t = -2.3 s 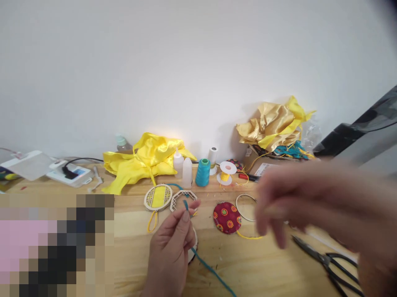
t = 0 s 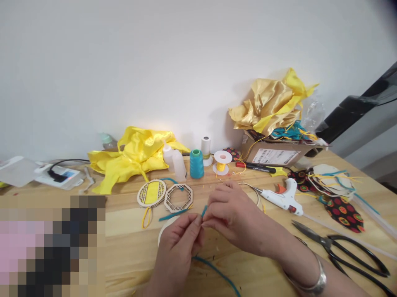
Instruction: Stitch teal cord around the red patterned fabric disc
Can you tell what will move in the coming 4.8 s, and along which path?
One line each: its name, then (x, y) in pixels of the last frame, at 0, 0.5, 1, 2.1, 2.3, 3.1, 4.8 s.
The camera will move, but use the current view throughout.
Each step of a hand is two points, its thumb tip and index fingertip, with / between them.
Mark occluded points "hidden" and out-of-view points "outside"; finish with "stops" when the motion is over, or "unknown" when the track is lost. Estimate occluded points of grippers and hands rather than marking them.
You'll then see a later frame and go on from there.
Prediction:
long teal cord: (202, 260) (200, 260) (202, 261) (200, 260) (200, 260) (202, 259) (211, 202)
left hand: (203, 217)/(207, 229) (195, 212)/(201, 217) (203, 217)/(207, 230) (195, 215)/(200, 217) (195, 216)/(199, 216) (203, 218)/(210, 229) (190, 214)/(189, 197)
right hand: (203, 220)/(208, 226) (215, 208)/(218, 218) (208, 214)/(211, 220) (208, 197)/(216, 213) (208, 204)/(207, 204) (210, 209)/(212, 220) (252, 186)/(260, 191)

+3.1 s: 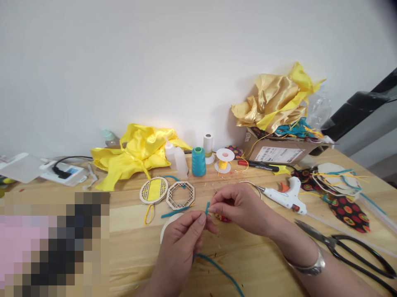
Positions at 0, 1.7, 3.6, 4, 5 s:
long teal cord: (205, 257) (214, 200) (210, 271) (208, 279) (208, 273)
left hand: (205, 216)/(212, 227) (192, 211)/(191, 194) (204, 213)/(206, 221) (214, 220)/(216, 236) (204, 212)/(205, 215)
right hand: (212, 207)/(214, 218) (257, 184)/(265, 189) (265, 261)/(243, 234) (202, 219)/(201, 222) unknown

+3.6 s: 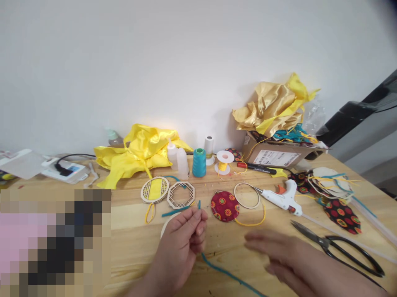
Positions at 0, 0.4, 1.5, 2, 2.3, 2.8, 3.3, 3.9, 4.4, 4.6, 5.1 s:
long teal cord: (211, 265) (208, 273) (209, 267) (209, 267) (209, 267) (205, 263) (207, 265) (208, 266) stops
black scissors: (334, 246) (334, 246) hidden hidden hidden (242, 235) (233, 230) (258, 250) (293, 243) (313, 239) (313, 239)
left hand: (205, 210)/(207, 219) (215, 217)/(216, 233) (205, 210)/(206, 213) (205, 207)/(207, 210) (204, 208)/(206, 211) (202, 208)/(205, 214) (207, 212)/(213, 210) (202, 208)/(206, 212) (185, 200)/(205, 204) (187, 201)/(206, 201) (201, 208)/(212, 203)
right hand: (262, 257)/(242, 232) (203, 216)/(202, 219) unknown

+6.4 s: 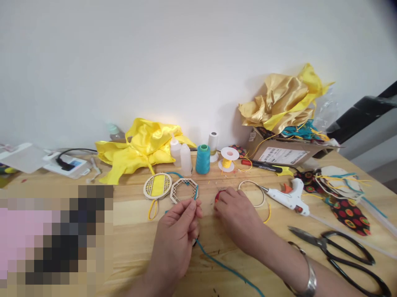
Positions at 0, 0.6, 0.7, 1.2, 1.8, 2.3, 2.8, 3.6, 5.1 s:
long teal cord: (210, 257) (206, 259) (205, 259) (203, 257) (206, 259) (217, 255) (225, 254) (213, 253) (214, 254)
threaded sewing needle: hidden (222, 182) (224, 156) outside hidden hidden hidden (226, 184) hidden
left hand: (200, 200)/(202, 204) (199, 202)/(201, 205) (199, 202)/(202, 206) (196, 202)/(199, 206) (197, 201)/(197, 206) (214, 207)/(211, 214) (213, 215)/(213, 207) (206, 208)/(209, 208) (207, 210)/(209, 209)
right hand: (220, 211)/(218, 213) (223, 181)/(226, 191) (225, 154)/(226, 166) outside (226, 220)/(223, 236) (226, 207)/(226, 217) (227, 206)/(226, 214) (224, 176)/(219, 201) (209, 212)/(209, 217)

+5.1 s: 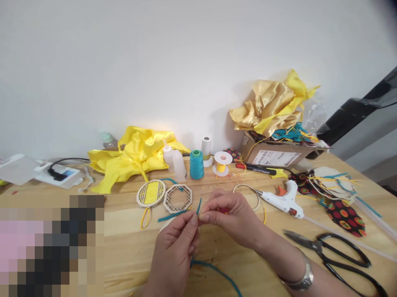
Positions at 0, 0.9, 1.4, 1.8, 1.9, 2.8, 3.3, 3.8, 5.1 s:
long teal cord: (203, 263) (204, 264) (205, 262) (206, 263) (206, 263) (212, 233) (222, 272) (220, 261) (217, 257)
left hand: (198, 216)/(201, 216) (201, 217)/(205, 216) (201, 217)/(205, 219) (204, 220)/(210, 224) (206, 221)/(211, 224) (220, 237)/(230, 256) (205, 217)/(208, 222) (200, 214)/(203, 217) (200, 214)/(205, 217)
right hand: (199, 219)/(199, 224) (204, 205)/(205, 212) (203, 206)/(199, 207) (200, 217)/(205, 219) (201, 212)/(207, 216) (219, 255)/(224, 267) unknown

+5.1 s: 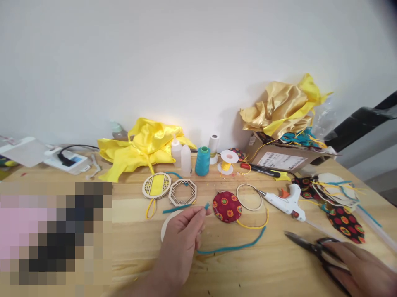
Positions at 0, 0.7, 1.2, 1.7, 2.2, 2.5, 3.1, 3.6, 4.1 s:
long teal cord: (222, 250) (224, 251) (219, 250) (217, 250) (216, 251) (218, 249) (223, 250) (219, 252) (230, 247)
black scissors: (323, 253) (323, 259) (261, 242) (243, 238) (239, 234) (255, 244) (313, 235) (335, 253) (335, 253)
left hand: (206, 208)/(210, 212) (207, 208)/(211, 211) (207, 208)/(211, 211) (211, 214)/(217, 214) (210, 214)/(217, 214) (209, 211)/(214, 214) (190, 203)/(207, 199) (199, 210)/(212, 201) (226, 223)/(228, 223)
right hand: (328, 254)/(317, 246) (338, 272)/(323, 253) (265, 268)/(248, 240) (231, 257)/(243, 248) (230, 249)/(238, 249) (254, 256)/(262, 261) (305, 230)/(298, 227) (212, 221)/(213, 228) (231, 205)/(233, 214)

